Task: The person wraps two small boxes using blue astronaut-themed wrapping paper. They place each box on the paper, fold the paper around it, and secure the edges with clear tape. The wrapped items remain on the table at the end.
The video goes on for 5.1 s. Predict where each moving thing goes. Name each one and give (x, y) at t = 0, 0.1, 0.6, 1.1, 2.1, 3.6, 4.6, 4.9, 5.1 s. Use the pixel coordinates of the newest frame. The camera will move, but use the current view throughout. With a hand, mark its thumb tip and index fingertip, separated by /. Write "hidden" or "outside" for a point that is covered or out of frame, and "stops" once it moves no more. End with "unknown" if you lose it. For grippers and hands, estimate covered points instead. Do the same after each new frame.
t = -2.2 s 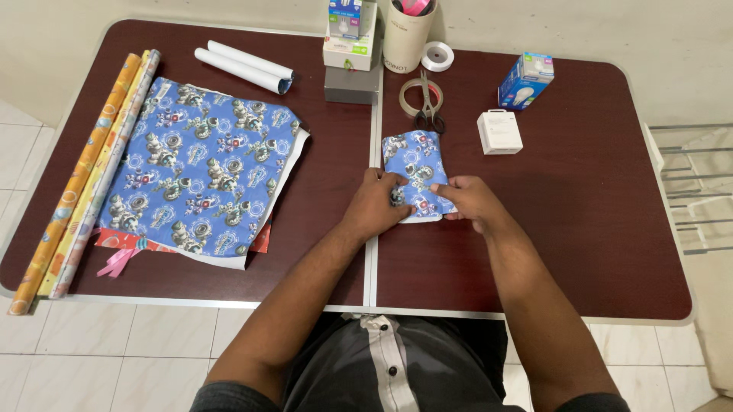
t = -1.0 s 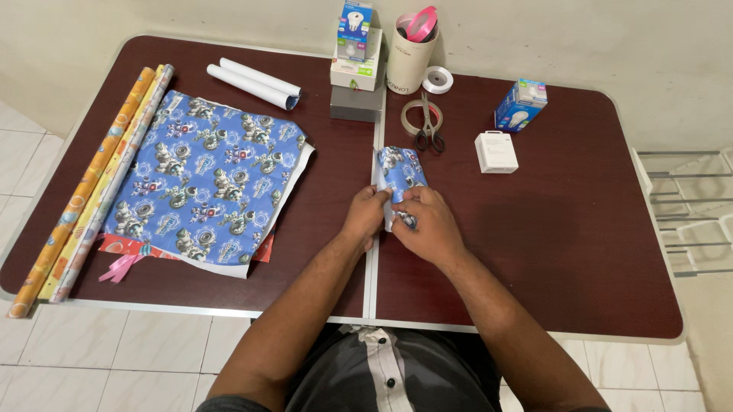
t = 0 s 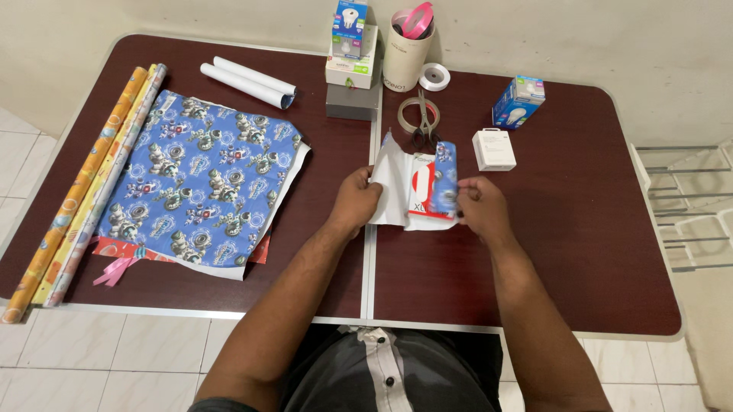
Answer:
small blue astronaut wrapping paper sheet: (412, 187) (410, 187) (403, 186) (405, 186) (399, 188) (409, 195) (435, 226) stops
red and white box: (426, 189) (426, 189) (426, 189) (429, 188) (433, 189) (427, 190) (433, 202) (442, 203) (442, 204)
left hand: (379, 187)/(384, 171) (377, 185)/(382, 170) (361, 184)/(356, 161) (405, 222)/(405, 193) (408, 226)/(414, 197) (382, 200)/(355, 147) (414, 241)/(408, 215) (420, 237)/(429, 195) (419, 235)/(428, 192)
right hand: (458, 195)/(459, 184) (458, 197)/(458, 188) (447, 195)/(461, 173) (447, 192)/(457, 178) (446, 194)/(449, 180) (427, 211)/(442, 180) (455, 221)/(439, 192) (447, 220)/(441, 190) (454, 189)/(457, 166)

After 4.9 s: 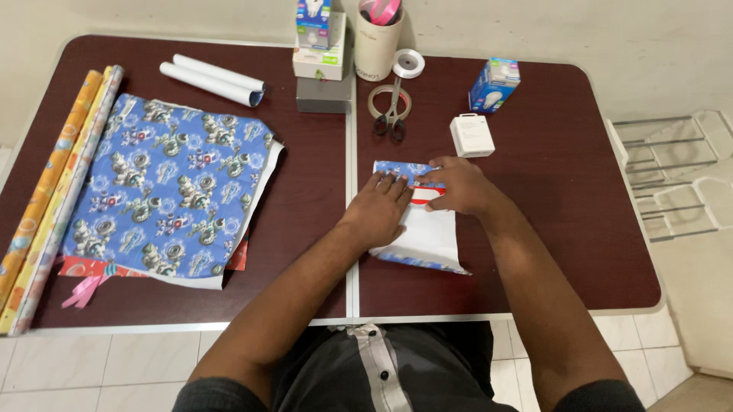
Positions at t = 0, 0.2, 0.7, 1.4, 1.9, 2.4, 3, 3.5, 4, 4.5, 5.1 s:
left hand: (402, 230)/(409, 186) (400, 227)/(407, 183) (399, 214)/(408, 175) (399, 208)/(405, 177) (398, 205)/(403, 176) (397, 207)/(404, 175) (382, 215)/(374, 171) (387, 208)/(360, 183) (363, 192)/(376, 175) (364, 183)/(377, 178) (376, 176)/(371, 156)
right hand: (428, 210)/(421, 180) (433, 178)/(435, 154) (437, 218)/(443, 196) (437, 212)/(443, 196) (435, 212)/(448, 191) (421, 210)/(422, 183) stops

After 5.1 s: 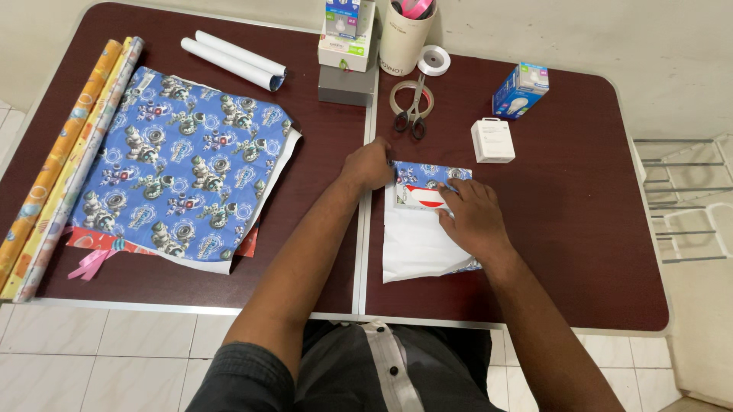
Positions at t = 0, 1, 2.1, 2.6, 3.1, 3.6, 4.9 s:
red and white box: (424, 196) (424, 196) (425, 195) (426, 195) (425, 194) (426, 195) (447, 194)
left hand: (393, 172)/(389, 151) (382, 174)/(381, 171) (390, 157)/(383, 147) (393, 170)/(381, 149) (388, 170)/(375, 154) (394, 181)/(383, 159) (434, 206)/(448, 177)
right hand: (441, 214)/(442, 189) (441, 213)/(441, 187) (442, 213)/(443, 187) (442, 213)/(443, 187) (442, 213)/(443, 187) (442, 213)/(444, 186) (473, 188)/(470, 167)

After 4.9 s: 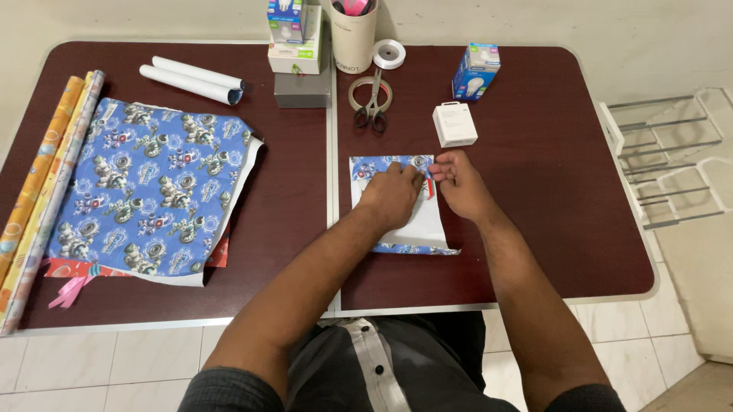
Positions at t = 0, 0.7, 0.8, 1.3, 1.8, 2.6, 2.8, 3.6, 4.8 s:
small blue astronaut wrapping paper sheet: (401, 206) (401, 211) (403, 212) (400, 211) (401, 209) (400, 214) (399, 211) (389, 202) (388, 183)
red and white box: (417, 189) (396, 189) (396, 190) (394, 188) (394, 187) (385, 189) (394, 190) (386, 176) (411, 95)
left hand: (405, 202)/(416, 172) (401, 203)/(428, 167) (401, 205)/(429, 168) (401, 203)/(426, 167) (401, 202)/(424, 168) (406, 202)/(427, 172) (407, 197)/(426, 165) (365, 215)/(346, 170) (369, 220)/(344, 159)
right hand: (445, 179)/(439, 160) (448, 173)/(447, 168) (446, 173)/(443, 173) (444, 175)/(437, 181) (446, 167)/(438, 167) (427, 161)/(423, 162) (433, 160)/(435, 155) (407, 209)/(412, 145) (407, 124)/(453, 102)

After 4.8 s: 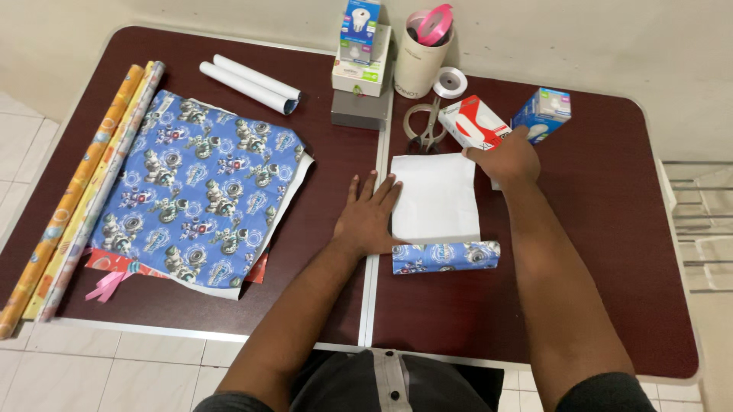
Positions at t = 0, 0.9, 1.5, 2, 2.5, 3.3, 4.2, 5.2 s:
blue light bulb box: (541, 116) (541, 116) (541, 116) (541, 116) (541, 116) (544, 117) (449, 221) (435, 207)
left hand: (414, 250)/(396, 181) (412, 248)/(395, 180) (412, 247)/(396, 179) (405, 238)/(390, 181) (410, 240)/(391, 180) (410, 243)/(392, 179) (409, 242)/(393, 181) (406, 232)/(391, 183)
right hand: (465, 154)/(517, 138) (447, 138)/(501, 135) (456, 163)/(478, 156) (508, 186)/(540, 165) (521, 155)/(567, 116) (538, 139)/(562, 127) (468, 204)/(456, 186) (454, 210)/(456, 197)

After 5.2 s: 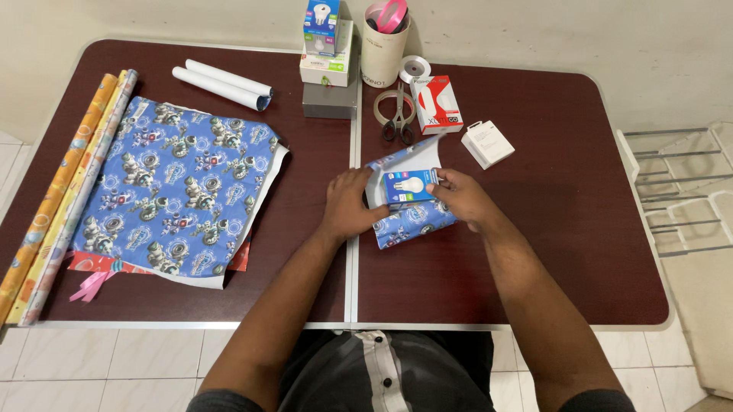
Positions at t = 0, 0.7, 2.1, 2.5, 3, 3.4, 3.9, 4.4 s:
small blue astronaut wrapping paper sheet: (410, 200) (412, 206) (414, 204) (415, 207) (407, 207) (411, 205) (417, 204) (416, 216)
left hand: (386, 210)/(368, 166) (371, 187)/(346, 171) (385, 196)/(368, 174) (386, 200)/(366, 171) (385, 199)/(364, 169) (382, 210)/(378, 157) (398, 200)/(401, 173) (395, 194)/(395, 169)
right hand: (428, 186)/(430, 176) (428, 186)/(431, 175) (428, 186)/(431, 180) (429, 183)/(456, 164) (430, 187)/(430, 162) (428, 185)/(425, 169) (435, 211)/(461, 169) (419, 267)/(416, 234)

